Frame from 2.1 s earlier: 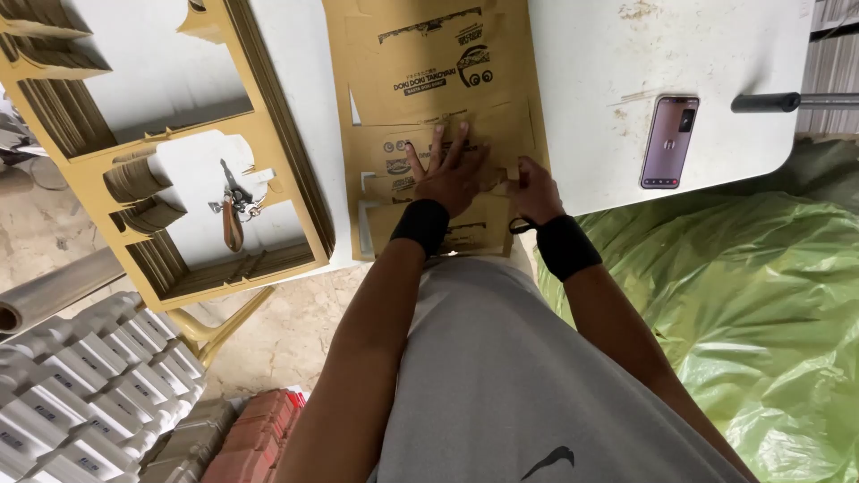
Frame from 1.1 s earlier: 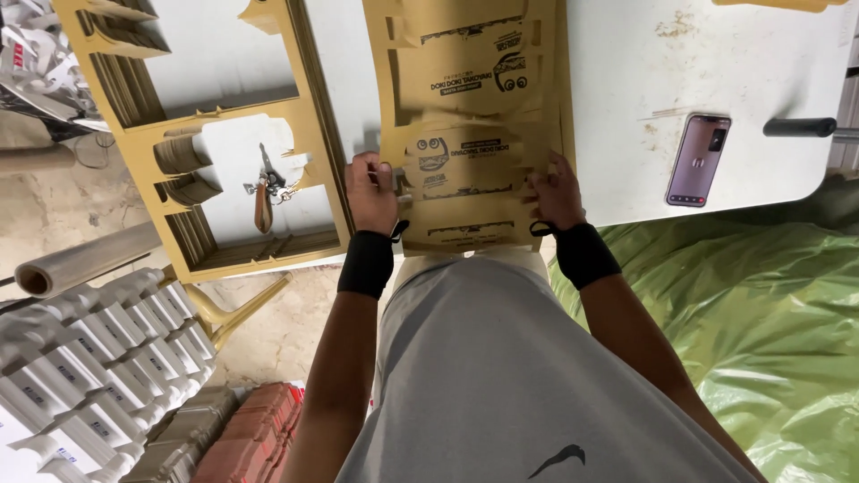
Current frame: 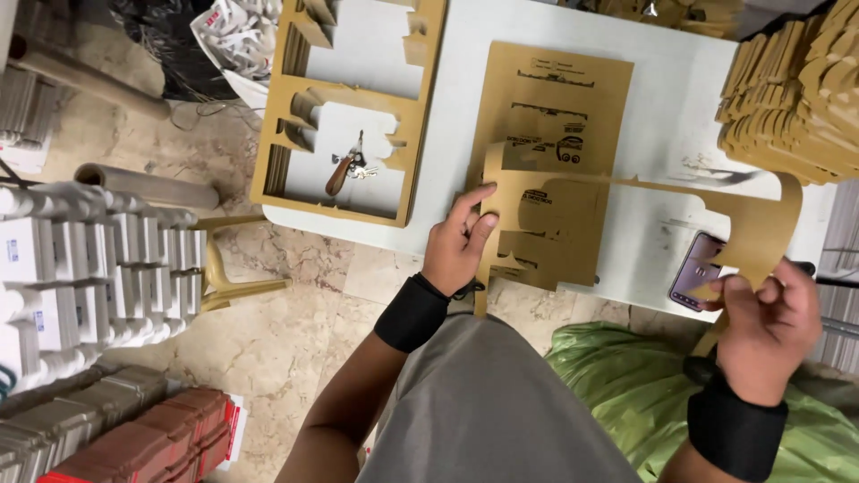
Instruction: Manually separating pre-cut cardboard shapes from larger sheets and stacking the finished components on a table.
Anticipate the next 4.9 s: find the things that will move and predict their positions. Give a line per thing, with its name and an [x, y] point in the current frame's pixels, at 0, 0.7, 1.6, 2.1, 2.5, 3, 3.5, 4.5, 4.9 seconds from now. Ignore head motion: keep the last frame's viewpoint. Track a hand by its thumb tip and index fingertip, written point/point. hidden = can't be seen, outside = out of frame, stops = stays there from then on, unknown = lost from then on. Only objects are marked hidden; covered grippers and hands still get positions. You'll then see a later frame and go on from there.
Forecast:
brown cardboard offcut frame: [631, 188] [511, 251] [311, 48] [344, 84] [349, 85] [355, 90] [363, 95] [358, 70] [358, 70]
bunch of die-cut printed box blanks: [544, 239] [544, 239] [544, 239] [544, 239] [544, 239] [544, 239] [544, 239] [526, 246] [591, 278]
left hand: [492, 219]/[491, 188] [373, 264]/[382, 241] [212, 62]/[214, 32] [279, 99]/[279, 79] [300, 91]/[303, 81] [322, 111]/[317, 94] [316, 108]/[315, 93] [488, 246]/[452, 229] [471, 225]/[449, 217]
right hand: [735, 280]/[759, 261] [629, 319]/[645, 295] [420, 112]/[432, 101] [424, 137]/[434, 132] [422, 135]/[433, 129] [395, 107]/[403, 81] [412, 116]/[421, 104] [552, 291]/[579, 284] [648, 286]/[656, 280]

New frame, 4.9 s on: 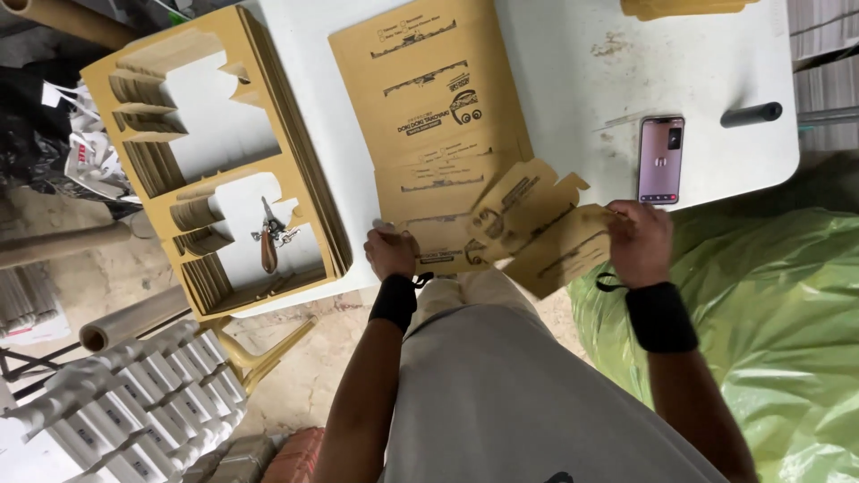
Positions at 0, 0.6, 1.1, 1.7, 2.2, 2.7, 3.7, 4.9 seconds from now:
bunch of die-cut printed box blanks: [544, 231] [435, 270] [476, 246] [493, 215] [593, 150] [620, 123] outside outside
stack of printed pre-cut cardboard sheets: [432, 137] [432, 137] [432, 137] [432, 137] [432, 137] [432, 137] [427, 130] [454, 153]
left hand: [409, 233]/[386, 234] [412, 291]/[395, 260] [416, 286]/[408, 285] [448, 243]/[439, 224] [606, 200]/[630, 181] [671, 66]/[694, 41] [427, 246]/[397, 240] [425, 284]/[405, 276]
right hand: [600, 216]/[602, 210] [444, 263]/[457, 270] [564, 275]/[586, 265] [599, 250]/[626, 220] [739, 129]/[771, 43] [782, 78]/[774, 42] [721, 56]/[708, 78] [521, 254]/[548, 231]

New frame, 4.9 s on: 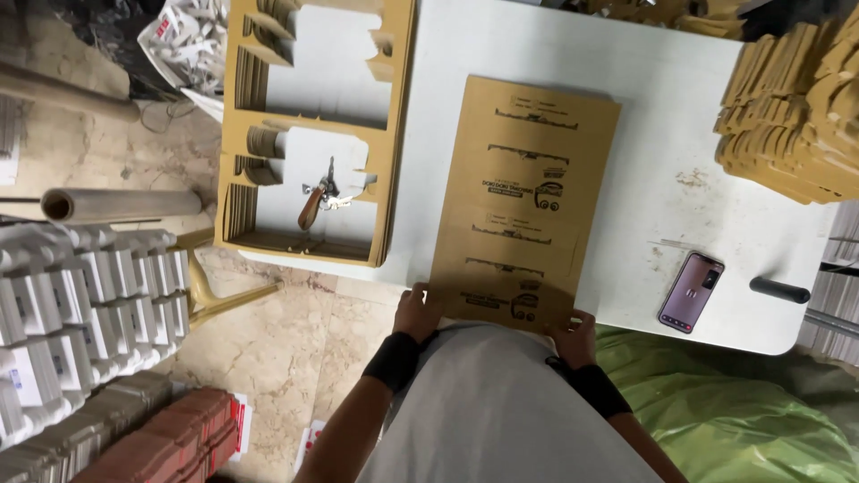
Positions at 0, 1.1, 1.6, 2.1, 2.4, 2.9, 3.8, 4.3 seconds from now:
stack of printed pre-cut cardboard sheets: [523, 204] [522, 176] [519, 194] [518, 191] [499, 183] [502, 180] [518, 196] [538, 148]
left hand: [443, 307]/[425, 291] [445, 272]/[432, 257] [437, 291]/[423, 274] [438, 279]/[427, 267] [430, 277]/[420, 269] [455, 271]/[439, 265] [423, 226]/[438, 233] [480, 160]/[465, 152]
right hand: [548, 321]/[577, 311] [553, 313]/[571, 273] [553, 315]/[567, 299] [555, 306]/[570, 293] [552, 306]/[565, 294] [554, 305]/[565, 298] [601, 258]/[602, 255] [623, 152]/[623, 171]

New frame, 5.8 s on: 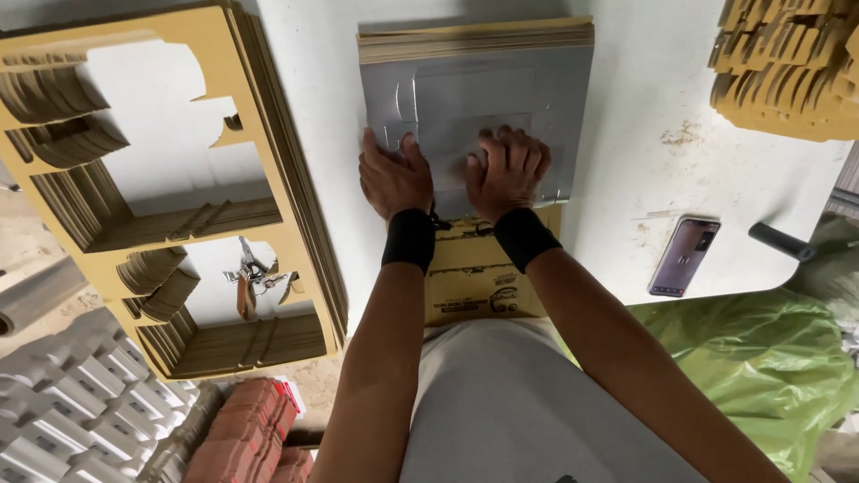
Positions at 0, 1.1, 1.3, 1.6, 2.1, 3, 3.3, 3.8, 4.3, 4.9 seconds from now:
stack of printed pre-cut cardboard sheets: [472, 114] [474, 213] [478, 213] [476, 218] [473, 218] [471, 208] [473, 209] [473, 195] stops
left hand: [409, 141]/[367, 135] [356, 269]/[363, 233] [350, 297]/[376, 271] [437, 338]/[397, 289] [430, 356]/[398, 298] [408, 317]/[402, 309] [421, 319]/[405, 314] [433, 324]/[414, 313] [429, 309]/[405, 305] [429, 305]/[405, 305]
right hand: [470, 157]/[482, 146] [614, 268]/[585, 258] [624, 295]/[579, 281] [533, 328]/[564, 279] [538, 335]/[547, 291] [425, 318]/[442, 329] [432, 318]/[441, 331] [434, 315]/[452, 320] [433, 301]/[441, 307] [440, 309]/[448, 315]

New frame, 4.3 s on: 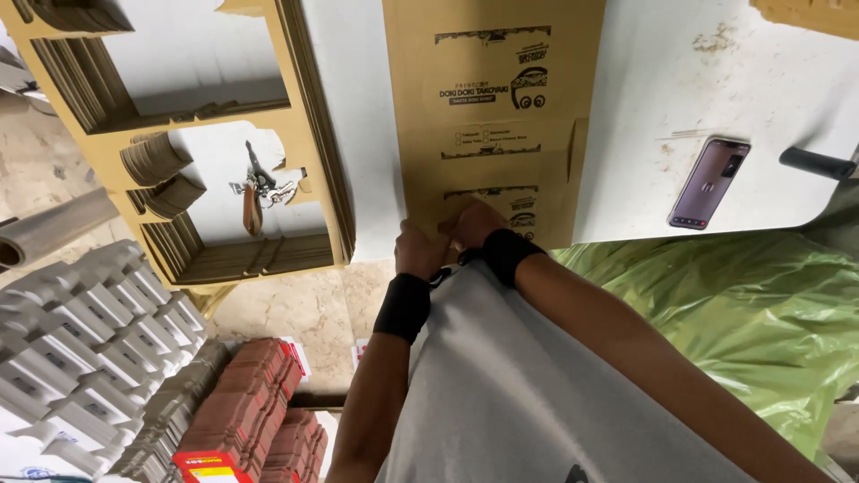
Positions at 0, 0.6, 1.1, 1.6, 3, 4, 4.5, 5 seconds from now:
stack of printed pre-cut cardboard sheets: [490, 114] [497, 107] [496, 113] [502, 114] [497, 131] [503, 116] [503, 114] [497, 120]
left hand: [448, 227]/[423, 228] [448, 223]/[423, 226] [446, 228]/[422, 226] [455, 238]/[415, 226] outside [445, 232]/[413, 205] [433, 244]/[416, 226] [415, 246]/[412, 224]
right hand: [450, 234]/[458, 240] [458, 235]/[467, 241] [450, 231]/[463, 241] [449, 238]/[464, 245] [442, 242]/[463, 246] [450, 232]/[467, 240] [467, 266]/[467, 241] [456, 260]/[452, 240]

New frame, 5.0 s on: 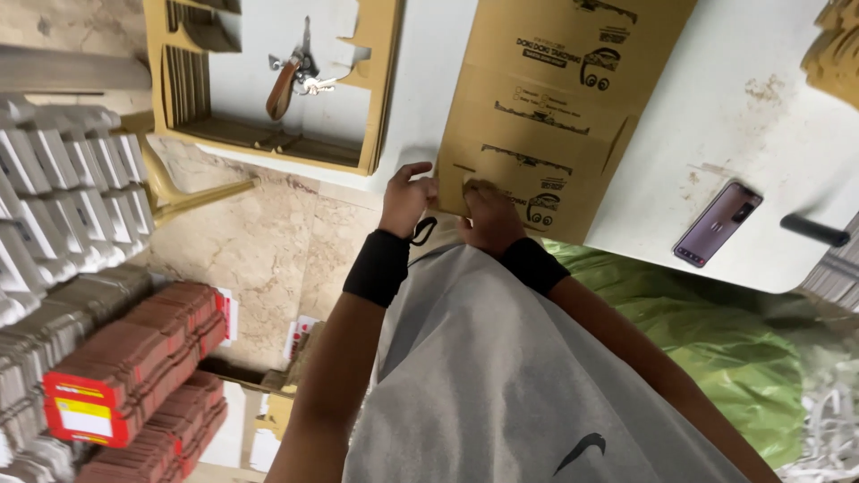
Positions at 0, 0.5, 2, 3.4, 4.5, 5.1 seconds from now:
left hand: [431, 184]/[431, 166] [420, 168]/[428, 170] [459, 133]/[452, 137] [478, 91]/[458, 105] [479, 96]/[458, 110] [473, 116]/[447, 123]
right hand: [461, 218]/[464, 195] [491, 200]/[488, 180] [538, 143]/[539, 168] [478, 111]/[489, 133] [475, 135]/[477, 149] [485, 123]/[490, 139]

